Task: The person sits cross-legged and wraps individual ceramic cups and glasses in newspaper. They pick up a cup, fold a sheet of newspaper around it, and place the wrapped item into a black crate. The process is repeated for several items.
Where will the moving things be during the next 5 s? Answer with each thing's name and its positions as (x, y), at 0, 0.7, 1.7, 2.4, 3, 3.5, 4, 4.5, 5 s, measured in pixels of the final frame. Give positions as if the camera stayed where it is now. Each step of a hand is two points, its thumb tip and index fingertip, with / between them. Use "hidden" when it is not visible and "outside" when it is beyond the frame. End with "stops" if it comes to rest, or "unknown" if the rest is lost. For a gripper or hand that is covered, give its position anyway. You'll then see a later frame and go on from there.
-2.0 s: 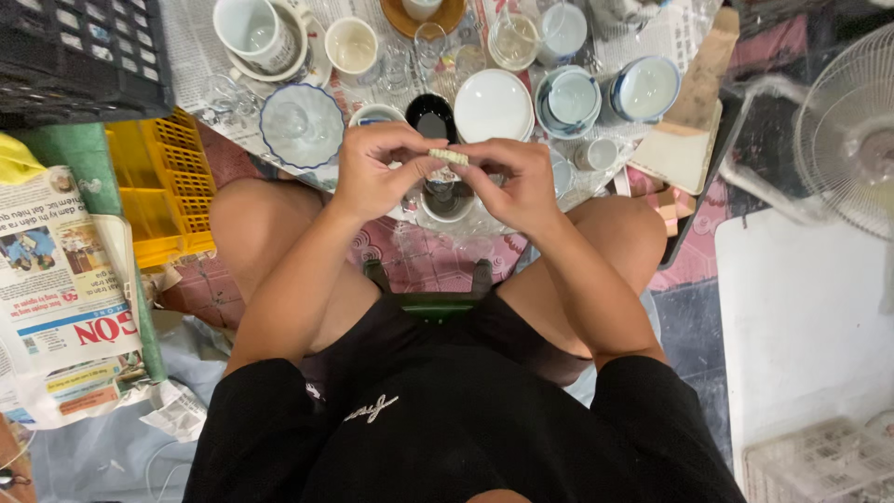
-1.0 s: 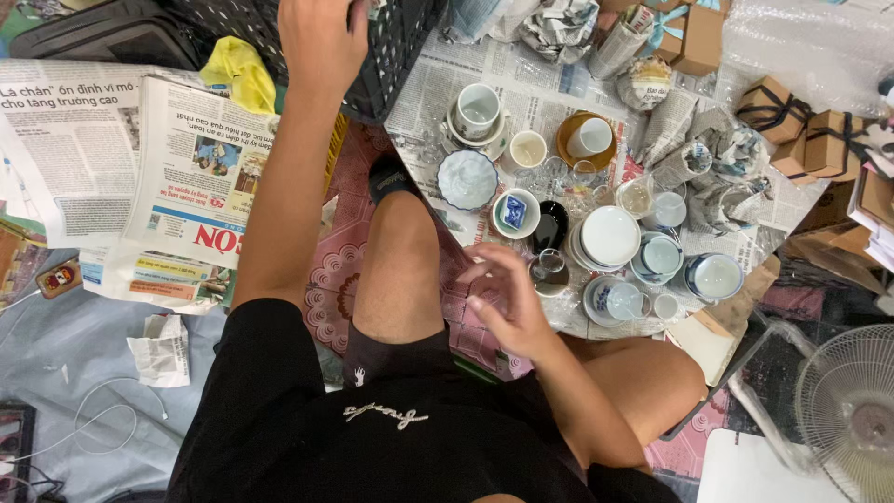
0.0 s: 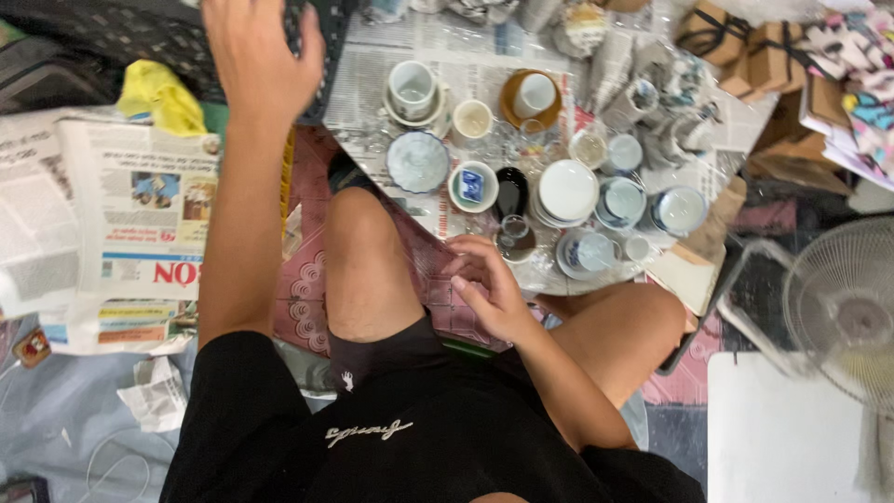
newspaper sheet with blue lettering: (631, 106) (631, 106) (643, 113) (674, 87) (510, 199) (489, 205) (502, 212) (473, 216) (509, 217)
left hand: (302, 22)/outside (606, 209)/(627, 198) (590, 232)/(608, 217) (576, 210)/(591, 190) (520, 207)/(528, 166) (510, 217)/(526, 156) (494, 195)/(529, 176) (461, 156)/(520, 146) (512, 187)/(547, 186)
right hand: (454, 282)/(454, 248) (592, 261)/(592, 242) (670, 108)/(677, 96) (717, 104)/(741, 85) (538, 241)/(581, 234) (574, 218)/(616, 194) (562, 227)/(578, 213) (547, 256)/(542, 243) (553, 220)/(582, 199)

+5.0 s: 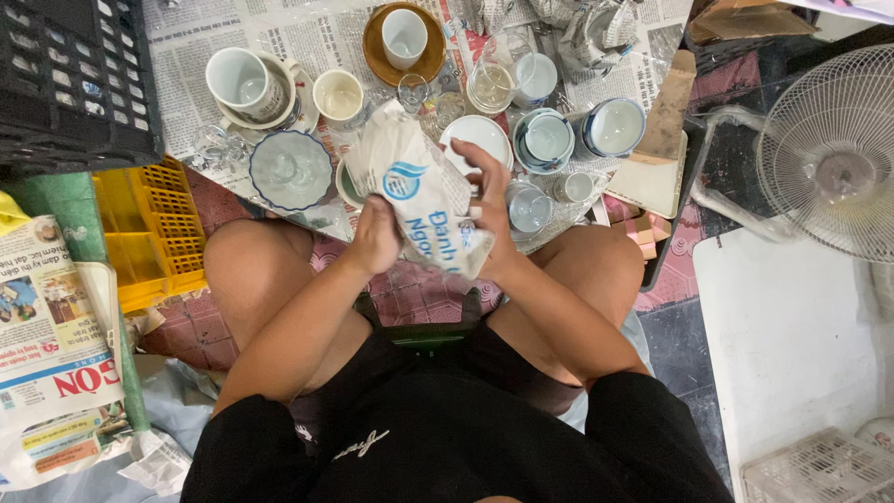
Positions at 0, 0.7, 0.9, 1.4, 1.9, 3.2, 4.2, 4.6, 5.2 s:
newspaper sheet with blue lettering: (422, 196) (388, 203) (374, 192) (356, 169) (422, 207) (416, 186) (411, 197) (420, 198) (433, 195)
pink ceramic cup: hidden (447, 212) (449, 249) (566, 156) (575, 45) (569, 62) (560, 52) (611, 60) (577, 73)
left hand: (374, 196)/(427, 170) (371, 178)/(390, 180) (330, 157)/(351, 160) (325, 145)/(345, 148) (394, 178)/(409, 169) (381, 163)/(394, 148) (378, 170)/(395, 160) (391, 175)/(406, 162) (404, 174)/(417, 169)
right hand: (431, 219)/(453, 187) (479, 181)/(428, 185) (487, 194)/(424, 205) (632, 118)/(569, 103) (557, 43)/(613, 8) (628, 39)/(629, 19) (548, 75)/(561, 19) (597, 69)/(620, 38) (575, 86)/(588, 49)

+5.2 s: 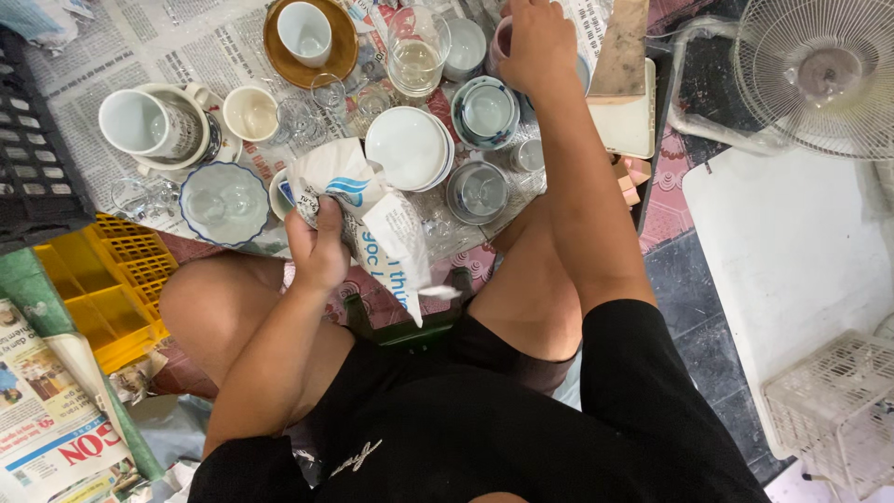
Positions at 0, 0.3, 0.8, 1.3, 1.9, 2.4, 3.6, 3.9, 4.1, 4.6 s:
newspaper sheet with blue lettering: (366, 214) (368, 218) (366, 214) (359, 210) (362, 214) (375, 211) (361, 231) (349, 181) (357, 228) (369, 227)
pink ceramic cup: (504, 42) (507, 49) (511, 58) (504, 65) stops
left hand: (328, 201)/(344, 189) (331, 201)/(350, 192) (329, 201)/(347, 190) (337, 206)/(323, 183) (327, 214)/(317, 199) (348, 276)/(288, 192) (291, 202)/(295, 179) (300, 197)/(294, 180) (296, 213)/(285, 187) (271, 227)/(300, 217)
right hand: (505, 56)/(511, 14) (507, 71)/(514, 24) (506, 73)/(507, 32) (371, 226)/(346, 123) (418, 204)/(414, 159) (432, 166)/(447, 140) (426, 180)/(422, 158) (433, 173)/(433, 147) (448, 168)/(437, 157) (427, 185)/(422, 158)

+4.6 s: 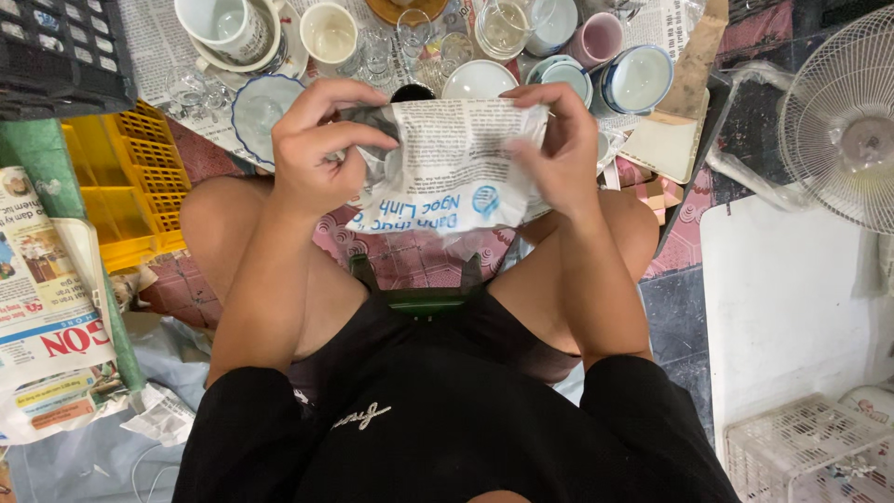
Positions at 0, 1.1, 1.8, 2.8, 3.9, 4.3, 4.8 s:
newspaper sheet with blue lettering: (450, 165) (434, 284) (446, 298) (451, 281) (449, 243) (446, 265) (435, 273)
left hand: (351, 141)/(387, 136) (410, 255)/(407, 240) (435, 265)/(429, 256) (436, 276)/(434, 258) (419, 265)/(419, 238) (393, 252)/(410, 258) (413, 265)/(407, 235)
right hand: (516, 136)/(522, 105) (470, 253)/(468, 244) (469, 239)/(464, 233) (483, 237)/(489, 233) (484, 229)/(485, 203) (485, 237)/(484, 232) (464, 254)/(468, 240)

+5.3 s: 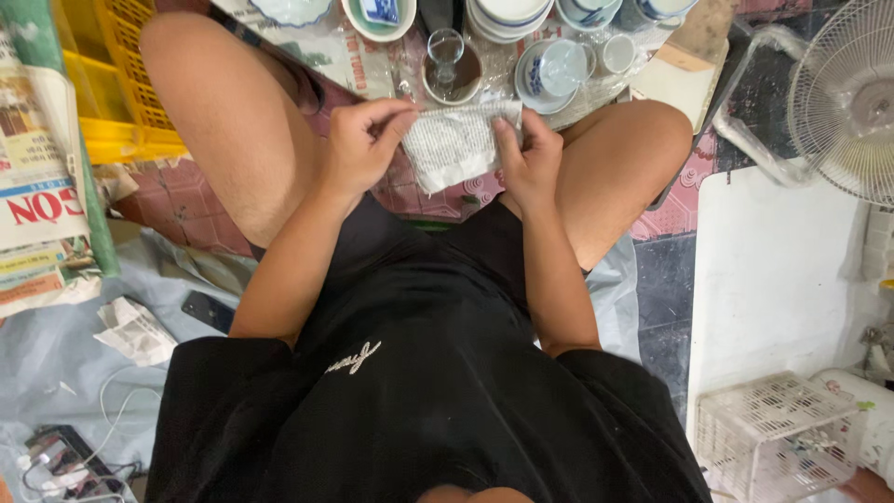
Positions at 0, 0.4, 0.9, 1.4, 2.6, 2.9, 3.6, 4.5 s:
newspaper sheet with blue lettering: (458, 145) (448, 151) (443, 137) (439, 149) (441, 131) (443, 134) (440, 133) (412, 139)
left hand: (412, 117)/(415, 106) (426, 147)/(425, 134) (420, 127)/(422, 112) (398, 130)/(414, 134) (425, 131)/(422, 117) (411, 139)/(429, 137) (425, 127)/(428, 111) (397, 135)/(399, 115)
right hand: (499, 124)/(498, 118) (459, 156)/(471, 115) (470, 138)/(476, 126) (480, 144)/(460, 142) (458, 134)/(459, 131) (469, 140)/(458, 129) (463, 136)/(468, 102) (442, 144)/(433, 119)

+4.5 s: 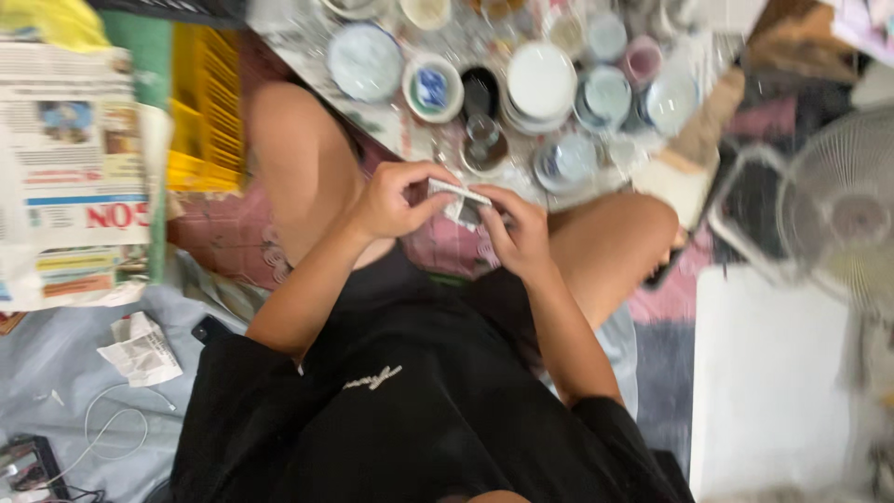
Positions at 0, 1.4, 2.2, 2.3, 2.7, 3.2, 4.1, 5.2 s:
cup wrapped in black-and-white newspaper: hidden outside outside outside outside outside (533, 102) (539, 93)
right hand: (483, 206)/(478, 186) (384, 206)/(377, 160) (629, 6)/outside outside outside outside (561, 112)/(570, 77) (526, 129)/(565, 89)

